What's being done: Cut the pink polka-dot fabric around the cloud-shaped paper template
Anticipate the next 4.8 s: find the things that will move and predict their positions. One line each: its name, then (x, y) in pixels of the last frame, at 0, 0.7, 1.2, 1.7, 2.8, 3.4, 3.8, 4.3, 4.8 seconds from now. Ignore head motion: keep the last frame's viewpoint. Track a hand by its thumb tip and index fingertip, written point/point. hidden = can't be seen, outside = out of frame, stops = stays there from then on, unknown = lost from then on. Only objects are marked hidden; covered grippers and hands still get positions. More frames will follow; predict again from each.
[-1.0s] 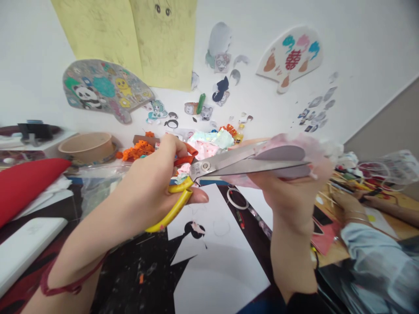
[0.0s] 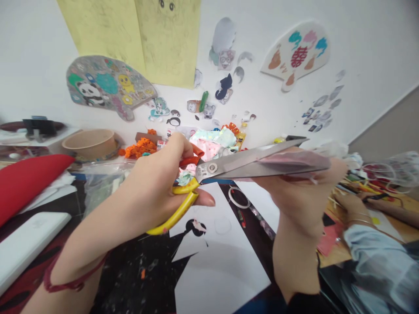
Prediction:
scissors with red and yellow handles: (213, 168) (212, 168) (173, 146) (188, 145) (152, 144) (142, 147) (151, 153) (151, 156) (160, 129)
pink patterned fabric with cloud-shaped paper template: (295, 163) (293, 163) (268, 160) (219, 174) (205, 156) (207, 160) (211, 157) (217, 157) (249, 142)
left hand: (204, 186)/(186, 164) (203, 191)/(181, 164) (192, 164)/(175, 154) (218, 162)/(190, 146) (206, 147)/(152, 143) (196, 141)/(147, 147) (203, 147)/(153, 152) (204, 148)/(152, 151) (207, 159)/(167, 135)
right hand: (241, 170)/(254, 166) (242, 171)/(252, 167) (238, 164)/(245, 158) unknown

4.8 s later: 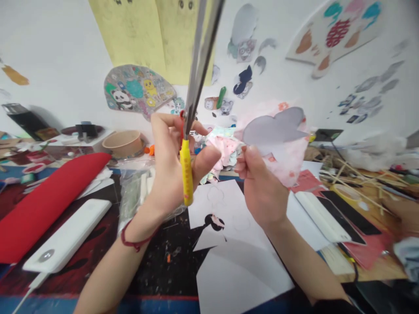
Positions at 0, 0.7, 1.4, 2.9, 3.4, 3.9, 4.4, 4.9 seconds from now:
scissors with red and yellow handles: (187, 128) (236, 159) (239, 156) (245, 160) (244, 159) (244, 161) stops
pink patterned fabric with cloud-shaped paper template: (274, 138) (337, 127) (315, 136) (332, 138) (340, 136) (357, 135) (364, 139) (364, 142)
left hand: (232, 156)/(192, 133) (246, 175)/(222, 156) (248, 172)/(222, 160) (251, 174)/(223, 164) (242, 177)/(219, 163) (239, 178)/(217, 163) (250, 181)/(220, 159) (250, 181)/(215, 165)
right hand: (248, 146)/(239, 157) (288, 137)/(271, 163) (271, 141)/(261, 170) (274, 147)/(264, 172) (273, 149)/(269, 177) (278, 150)/(274, 180) (274, 158)/(279, 180) (276, 156)/(291, 150)

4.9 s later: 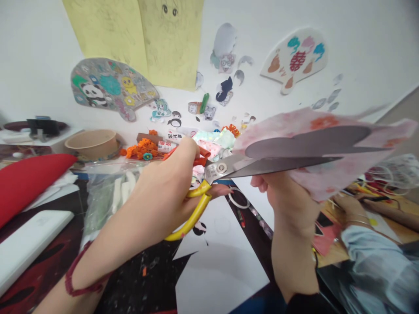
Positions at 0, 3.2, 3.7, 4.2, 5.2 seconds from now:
scissors with red and yellow handles: (222, 167) (217, 172) (216, 172) (185, 141) hidden
pink patterned fabric with cloud-shaped paper template: (313, 148) hidden (300, 162) (279, 139) (240, 147)
left hand: (228, 183)/(195, 168) (211, 192)/(186, 170) (207, 191)/(187, 170) (209, 157)/(194, 148) unknown

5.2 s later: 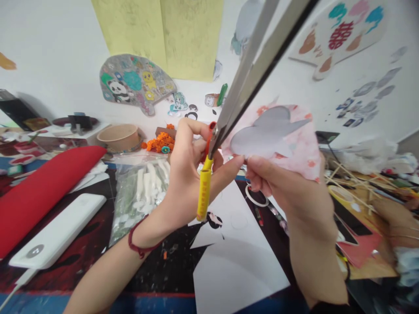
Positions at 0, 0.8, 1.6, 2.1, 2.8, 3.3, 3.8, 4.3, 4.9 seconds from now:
scissors with red and yellow handles: hidden (215, 144) (212, 138) (199, 120) (230, 154) (240, 154) (242, 154) stops
pink patterned fabric with cloud-shaped paper template: (272, 138) (275, 135) (287, 129) (307, 122) (356, 121) (339, 129) (343, 132) (353, 137) (356, 137)
right hand: (246, 156)/(251, 166) (249, 153)/(252, 168) (258, 145)/(261, 160) (270, 142)/(276, 158) (293, 137)/(279, 150) (272, 144)/(273, 168) (275, 147)/(273, 166) (278, 152)/(275, 170) (271, 152)/(273, 170)

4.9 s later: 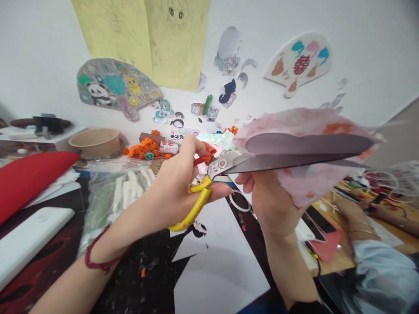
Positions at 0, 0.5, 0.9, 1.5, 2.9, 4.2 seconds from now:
pink patterned fabric with cloud-shaped paper template: (304, 150) (305, 150) (306, 151) (311, 146) hidden (299, 169)
left hand: (231, 186)/(206, 160) (230, 182)/(198, 158) (231, 185)/(200, 157) (226, 184)/(198, 157) (215, 182)/(196, 156) (216, 184)/(195, 159)
right hand: (244, 161)/(245, 177) (242, 162)/(254, 171) (248, 166)/(261, 168) (254, 164)/(264, 176) unknown

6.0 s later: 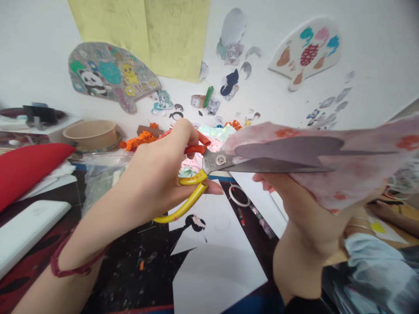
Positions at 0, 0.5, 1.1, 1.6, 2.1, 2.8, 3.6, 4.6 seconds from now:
pink patterned fabric with cloud-shaped paper template: hidden (317, 144) (324, 132) (325, 134) (326, 135) (330, 139) (330, 139) (332, 143)
left hand: (212, 177)/(195, 150) (210, 175)/(196, 146) (229, 181)/(207, 156) (233, 184)/(207, 156) (233, 181)/(208, 155) (227, 180)/(207, 150) (233, 180)/(209, 152) (220, 180)/(206, 153)

